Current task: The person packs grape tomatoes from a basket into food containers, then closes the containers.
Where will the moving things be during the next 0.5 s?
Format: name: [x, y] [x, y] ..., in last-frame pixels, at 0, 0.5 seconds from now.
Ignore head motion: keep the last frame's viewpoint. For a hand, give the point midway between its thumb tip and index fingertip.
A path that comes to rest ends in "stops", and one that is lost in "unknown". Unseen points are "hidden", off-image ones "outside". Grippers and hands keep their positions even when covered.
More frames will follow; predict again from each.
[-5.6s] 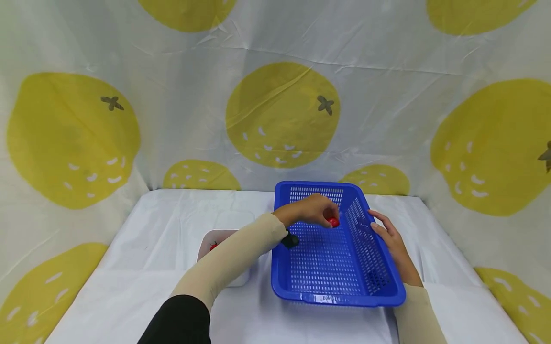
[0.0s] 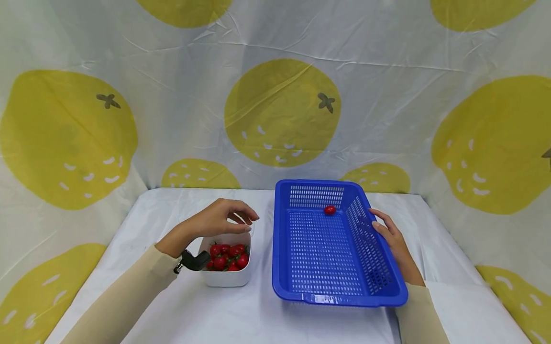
left hand: [259, 226] [281, 208]

